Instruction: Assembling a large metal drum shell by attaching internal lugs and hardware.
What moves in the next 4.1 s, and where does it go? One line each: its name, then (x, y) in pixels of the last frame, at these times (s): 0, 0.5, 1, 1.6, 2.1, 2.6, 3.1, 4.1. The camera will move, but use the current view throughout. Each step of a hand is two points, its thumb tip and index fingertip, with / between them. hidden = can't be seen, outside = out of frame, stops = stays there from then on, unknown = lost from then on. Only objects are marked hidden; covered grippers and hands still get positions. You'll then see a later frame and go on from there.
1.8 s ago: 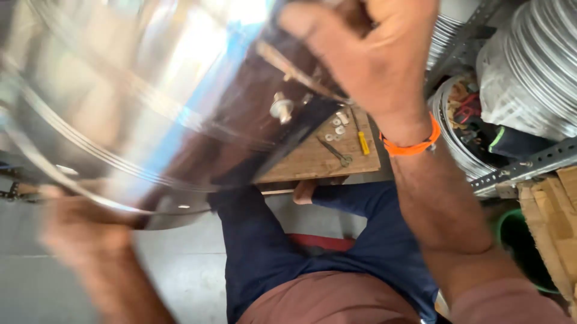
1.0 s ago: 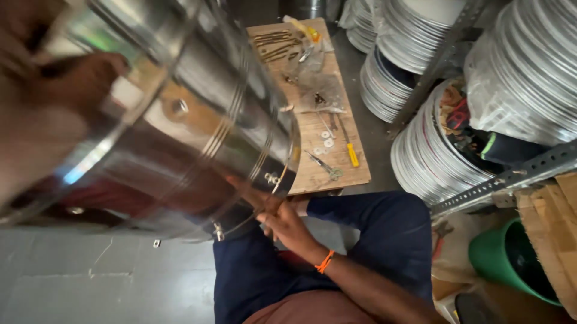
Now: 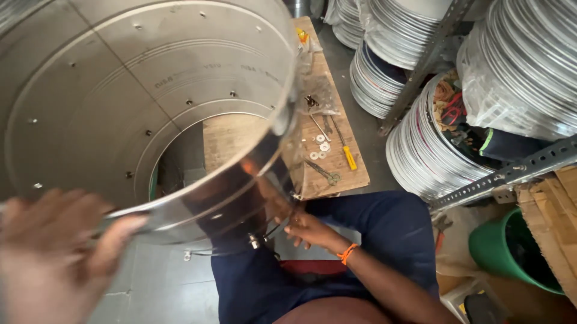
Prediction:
large steel drum shell: (158, 121) (156, 120) (158, 116) (172, 128) (177, 125) (179, 131) (179, 138) (172, 140)
left hand: (143, 222)/(99, 232) (202, 198)/(161, 207) (209, 176)/(180, 169) (222, 193)/(182, 198) (207, 198)/(181, 194) (190, 230)/(163, 213) (152, 243)/(122, 211) (188, 247)/(178, 226)
right hand: (286, 229)/(283, 222) (287, 223)/(284, 214) (300, 227)/(301, 221) (299, 221)/(296, 208) (321, 202)/(320, 192) (323, 185)/(322, 175) (328, 141)/(327, 136) (332, 151)/(329, 149)

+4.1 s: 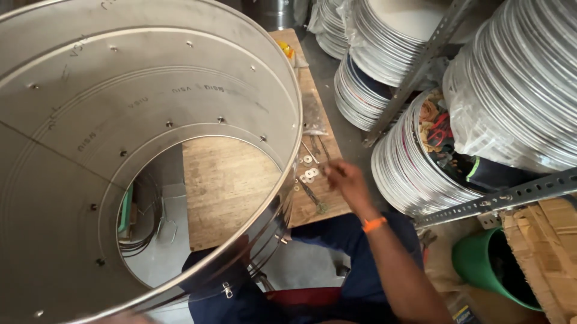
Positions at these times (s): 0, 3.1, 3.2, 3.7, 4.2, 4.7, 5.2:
small chrome lug: hidden (305, 285) (305, 286) (292, 295) (287, 286) (291, 292) (289, 294)
left hand: (171, 305)/(160, 280) (301, 283)/(299, 283) (306, 287)/(296, 283) (297, 308)/(291, 298) (278, 296)/(277, 289) (281, 297)/(280, 292) (286, 305)/(281, 290)
right hand: (326, 173)/(323, 170) (307, 281)/(311, 275) (306, 283)/(310, 276) (295, 301)/(297, 294) (345, 275)/(363, 222) (291, 312)/(302, 300) (299, 290)/(301, 293)

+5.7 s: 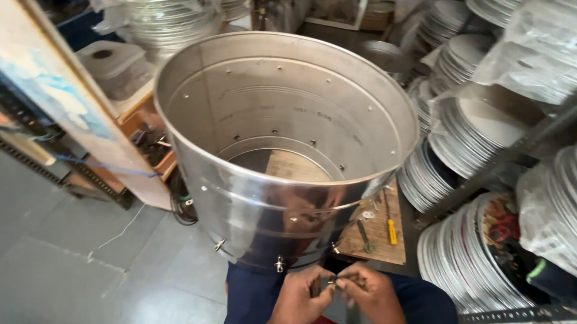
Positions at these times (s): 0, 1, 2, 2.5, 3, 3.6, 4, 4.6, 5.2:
small chrome lug: (334, 281) (347, 279) (345, 284) (349, 283) (350, 286) (345, 281) (348, 277) (349, 269) (351, 266)
white plastic washer: hidden hidden hidden (324, 283) (322, 285) (321, 284) (323, 280) (325, 271) hidden
left hand: (330, 288)/(331, 278) (337, 285)/(336, 279) (336, 286)/(337, 286) (341, 285)/(341, 275) (344, 286)/(341, 285) (342, 286)/(341, 286) (340, 279)/(342, 281) (342, 269)/(343, 271) (340, 264)/(344, 270)
right hand: (341, 284)/(341, 280) (358, 277)/(354, 269) (346, 289)/(350, 284) (354, 288)/(353, 281) (357, 288)/(354, 287) (350, 287)/(352, 276) (355, 286)/(354, 280) (356, 274)/(352, 273) (358, 272)/(357, 262)

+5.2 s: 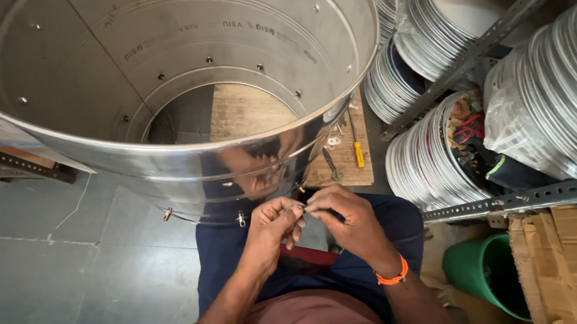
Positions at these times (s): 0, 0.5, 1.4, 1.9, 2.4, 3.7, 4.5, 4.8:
small chrome lug: (307, 209) (311, 213) (306, 216) (317, 225) (333, 214) (345, 169) (326, 142) (324, 142)
small metal screw: (300, 208) (304, 212) (295, 209) hidden hidden hidden (302, 260) (299, 257)
flat metal washer: hidden hidden (302, 221) (316, 218) (312, 211) (346, 171) (320, 141) (318, 141)
left hand: (296, 208)/(301, 213) (300, 213)/(303, 216) (290, 210)/(300, 210) (305, 220)/(312, 229) (308, 213)/(310, 222) (288, 251)/(296, 232) (297, 260)/(302, 255) (295, 261)/(307, 252)
right hand: (314, 215)/(312, 205) (317, 221)/(316, 214) (309, 231)/(300, 218) (322, 230)/(321, 222) (345, 216)/(344, 208) (353, 176)/(356, 168) (327, 146)/(336, 140) (325, 145)/(333, 139)

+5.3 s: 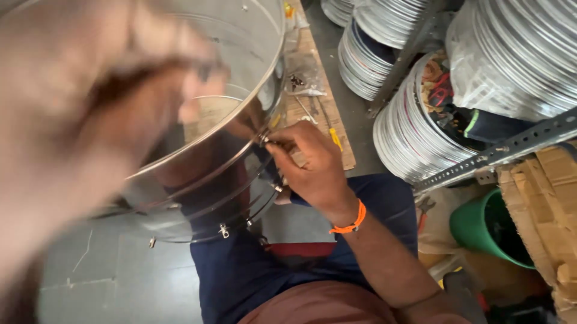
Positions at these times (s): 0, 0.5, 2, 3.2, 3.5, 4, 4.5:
left hand: (194, 74)/(205, 54) (246, 128)/(239, 102) (254, 137)/(262, 115) (260, 131)/(266, 115) (259, 131)/(260, 109) (259, 138)/(267, 122) (256, 99)/(269, 109)
right hand: (270, 148)/(273, 138) (269, 147)/(273, 138) (268, 146)/(283, 146) (274, 141)/(286, 153) (272, 143)/(282, 143) (269, 143)/(281, 145) (265, 142)/(277, 146)

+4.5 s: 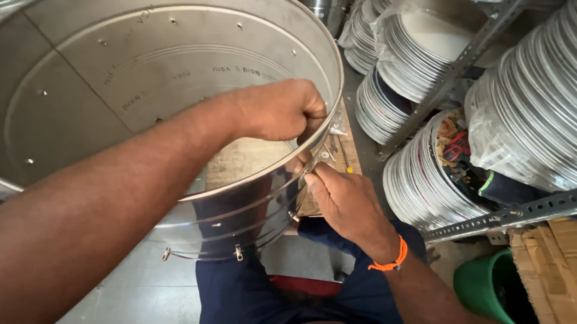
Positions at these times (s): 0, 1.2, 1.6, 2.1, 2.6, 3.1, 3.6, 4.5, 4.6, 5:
large steel drum shell: (171, 120) (171, 120) (171, 120) (171, 120) (171, 120) (171, 120) (171, 120) (199, 131) (203, 128) (202, 124)
left hand: (304, 137)/(313, 147) (290, 178)/(295, 161) (292, 173)/(301, 164) (295, 173)/(304, 163) (296, 170)/(301, 164) (294, 177)/(300, 164) (294, 174)/(293, 159) (175, 241)/(135, 222) (229, 212)/(187, 205) (242, 187)/(212, 176)
right hand: (307, 178)/(316, 182) (306, 184)/(322, 172) (319, 167)/(314, 185) (318, 168)/(313, 188) (314, 165)/(312, 185) (306, 181)/(320, 167) (306, 174)/(316, 181) (290, 242)/(298, 205) (304, 223)/(313, 191) (306, 224)/(304, 200)

